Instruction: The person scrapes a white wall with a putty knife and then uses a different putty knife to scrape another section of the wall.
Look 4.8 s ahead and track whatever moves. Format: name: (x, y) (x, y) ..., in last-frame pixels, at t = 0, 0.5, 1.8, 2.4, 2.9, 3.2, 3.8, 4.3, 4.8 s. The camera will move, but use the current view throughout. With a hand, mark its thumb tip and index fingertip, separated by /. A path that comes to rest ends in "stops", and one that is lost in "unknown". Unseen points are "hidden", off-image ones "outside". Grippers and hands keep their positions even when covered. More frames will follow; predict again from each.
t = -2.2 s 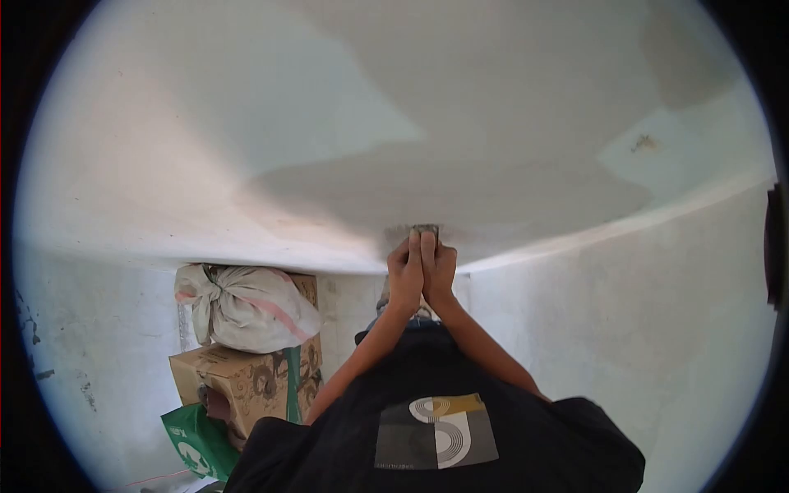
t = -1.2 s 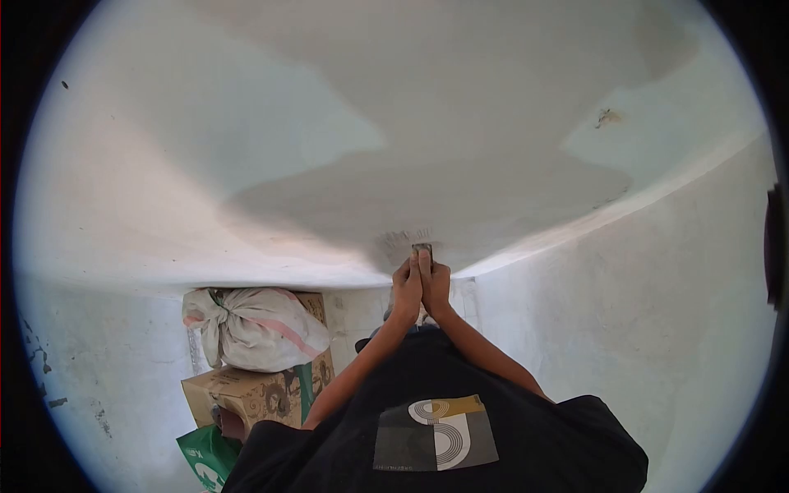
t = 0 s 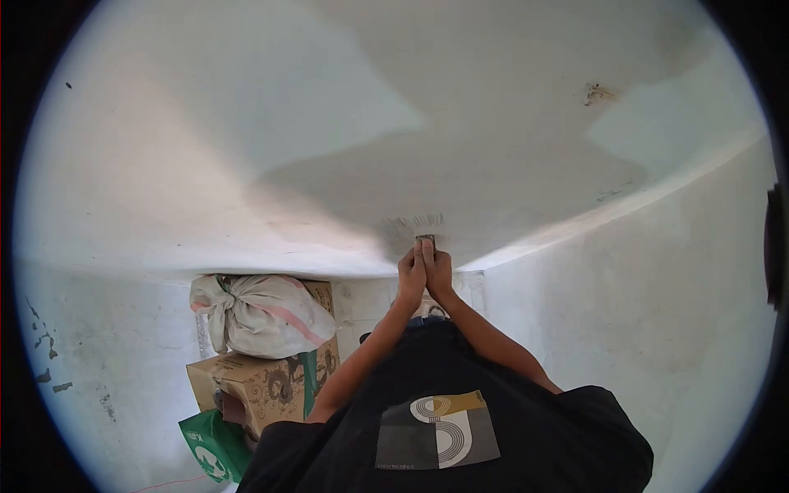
metal putty knife: (425, 244) (422, 244) (423, 247) (421, 246) (424, 249) (423, 244) (441, 244) (445, 235) (447, 236)
left hand: (416, 244)/(429, 253) (417, 244)/(430, 251) (417, 249)/(432, 253) (413, 249)/(426, 252) (414, 252)/(428, 256) (414, 248)/(428, 252) (433, 245)/(444, 250) (436, 245)/(446, 247) (438, 234)/(452, 241)
right hand: (423, 241)/(420, 262) (420, 241)/(421, 256) (421, 246)/(422, 258) (418, 247)/(417, 254) (422, 251)/(418, 266) (423, 245)/(420, 261) (440, 241)/(435, 262) (447, 234)/(440, 257) (447, 231)/(441, 251)

